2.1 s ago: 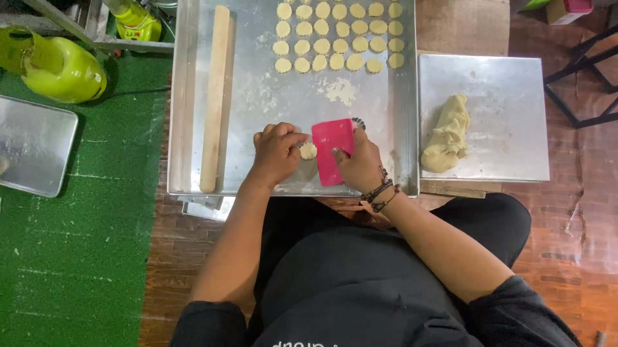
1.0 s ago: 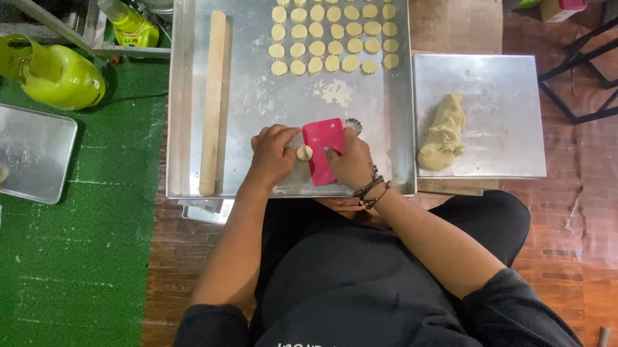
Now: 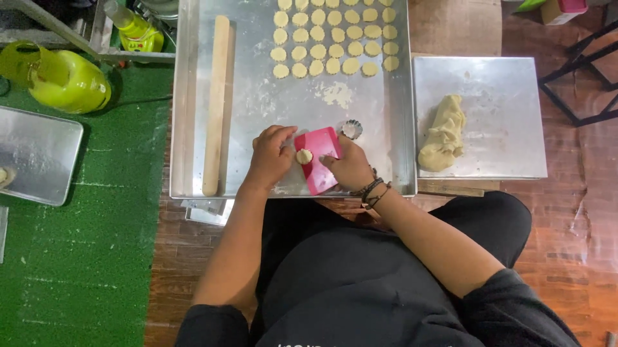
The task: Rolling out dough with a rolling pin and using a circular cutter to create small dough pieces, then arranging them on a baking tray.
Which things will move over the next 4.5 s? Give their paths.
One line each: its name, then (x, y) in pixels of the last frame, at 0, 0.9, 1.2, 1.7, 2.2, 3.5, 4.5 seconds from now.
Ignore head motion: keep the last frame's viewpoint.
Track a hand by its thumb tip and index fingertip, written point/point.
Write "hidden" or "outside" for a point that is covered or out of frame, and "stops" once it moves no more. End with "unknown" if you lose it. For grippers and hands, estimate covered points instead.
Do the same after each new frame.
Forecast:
pink plastic dough scraper: (320, 160) (331, 158) (327, 160) (328, 159) (326, 159) (496, 123) (499, 126)
small cut dough round: (304, 156) (292, 113) (274, 50) outside outside outside outside
left hand: (285, 147)/(296, 130) (286, 112)/(284, 106) (263, 46)/(260, 39) (260, 1)/outside (258, 3)/outside (320, 157)/(321, 142) (317, 158)/(318, 150)
right hand: (322, 156)/(328, 148) (333, 157)/(339, 149) (332, 160)/(338, 148) (331, 159)/(340, 150) (332, 160)/(338, 149) (515, 120)/(513, 136) (465, 156)/(442, 134)

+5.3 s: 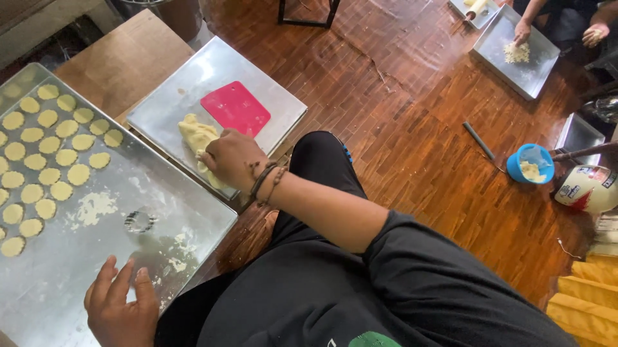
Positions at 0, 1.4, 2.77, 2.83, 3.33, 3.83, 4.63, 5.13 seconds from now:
small ball of dough: hidden (230, 177) (128, 232) (125, 237) hidden hidden hidden hidden
left hand: (138, 270)/(131, 264) (226, 178)/(216, 143) (104, 210)/(91, 197) (96, 214)/(83, 203) (133, 257)/(87, 220) (166, 285)/(87, 233) (94, 256)/(74, 238) (127, 281)/(57, 232)
right hand: (199, 155)/(219, 168) (229, 184)/(231, 175) (162, 239)/(126, 229) (155, 237)/(121, 226) (113, 221)/(75, 203) (113, 218)/(70, 215) (169, 294)/(141, 271) (111, 241)/(82, 258)

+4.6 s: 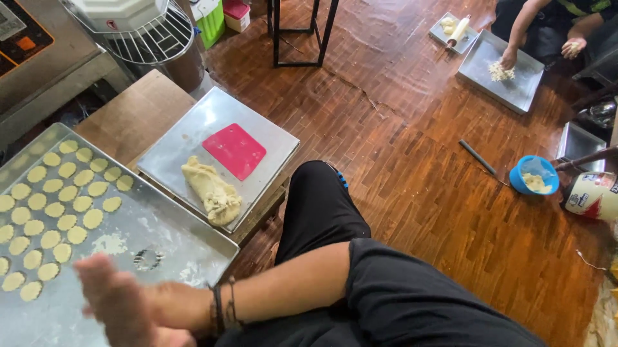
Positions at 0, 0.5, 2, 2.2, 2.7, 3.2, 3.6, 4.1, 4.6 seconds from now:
small ball of dough: hidden hidden (143, 292) (144, 292) (145, 291) (150, 291) (153, 292) (158, 292) hidden
left hand: (101, 290)/(83, 272) (128, 308)/(69, 265) (133, 289)/(92, 257) (136, 296)/(94, 256) (158, 300)/(105, 253) (199, 303)/(151, 248) (185, 306)/(137, 252) (174, 292)/(116, 249) (199, 308)/(154, 250)
right hand: (166, 320)/(140, 298) (116, 274)/(90, 293) (125, 273)/(95, 274) (167, 299)/(127, 277) (125, 267)/(105, 284) (179, 302)/(137, 263) (149, 290)/(127, 277) (148, 257)/(114, 276) (169, 299)/(118, 271)

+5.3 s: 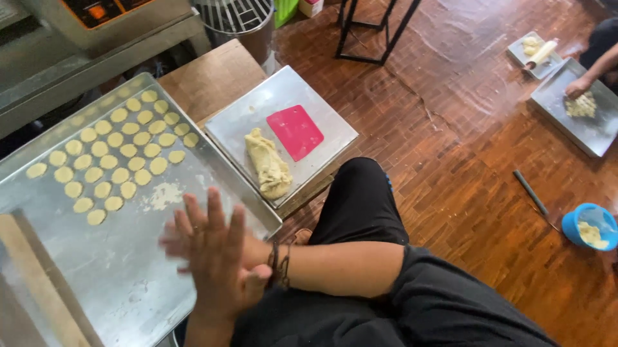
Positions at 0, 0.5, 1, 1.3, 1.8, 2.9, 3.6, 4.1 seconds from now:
left hand: (257, 271)/(227, 206) (239, 256)/(205, 202) (251, 259)/(220, 203) (235, 247)/(202, 194) (256, 263)/(227, 202) (255, 270)/(223, 208) (194, 236)/(174, 213) (218, 255)/(181, 200)
right hand: (207, 253)/(177, 223) (207, 250)/(189, 242) (203, 194)/(177, 209) (197, 211)/(174, 225) (200, 241)/(184, 245) (193, 216)/(187, 238) (235, 259)/(216, 234) (193, 220)/(174, 240)

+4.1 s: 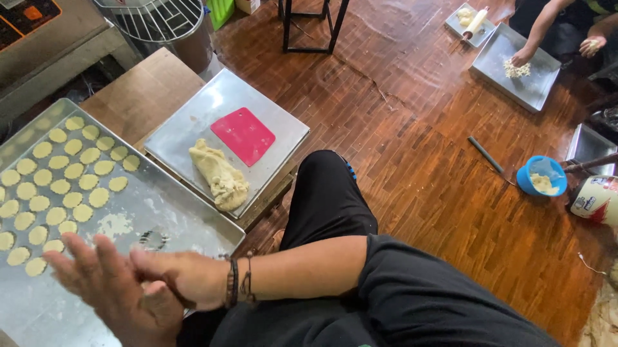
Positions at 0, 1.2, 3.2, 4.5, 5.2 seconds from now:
left hand: (156, 289)/(101, 238) (182, 303)/(120, 243) (153, 258)/(113, 245) (164, 309)/(102, 252) (157, 281)/(112, 246)
right hand: (136, 252)/(119, 278) (137, 293)/(125, 299) (135, 251)/(96, 259) (141, 251)/(124, 285) (147, 245)/(130, 280)

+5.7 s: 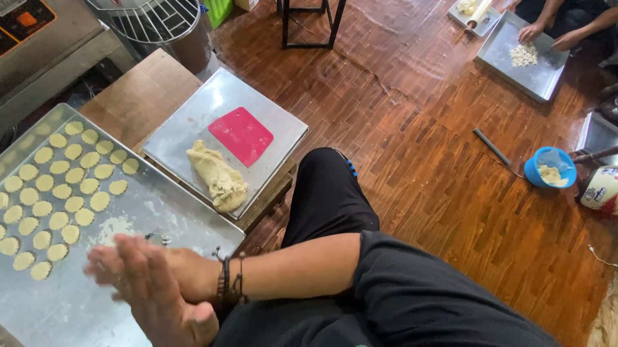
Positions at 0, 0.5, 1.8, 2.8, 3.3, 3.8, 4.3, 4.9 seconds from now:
left hand: (145, 264)/(99, 255) (126, 286)/(87, 261) (185, 329)/(113, 255) (185, 322)/(110, 255) (173, 313)/(98, 254) (177, 320)/(111, 256) (155, 312)/(70, 263) (151, 323)/(74, 264)
right hand: (184, 295)/(109, 245) (132, 264)/(146, 299) (127, 305)/(95, 274) (168, 257)/(142, 276) (156, 251)/(128, 264) (142, 285)/(116, 277) (135, 273)/(118, 281) (170, 320)/(135, 283)

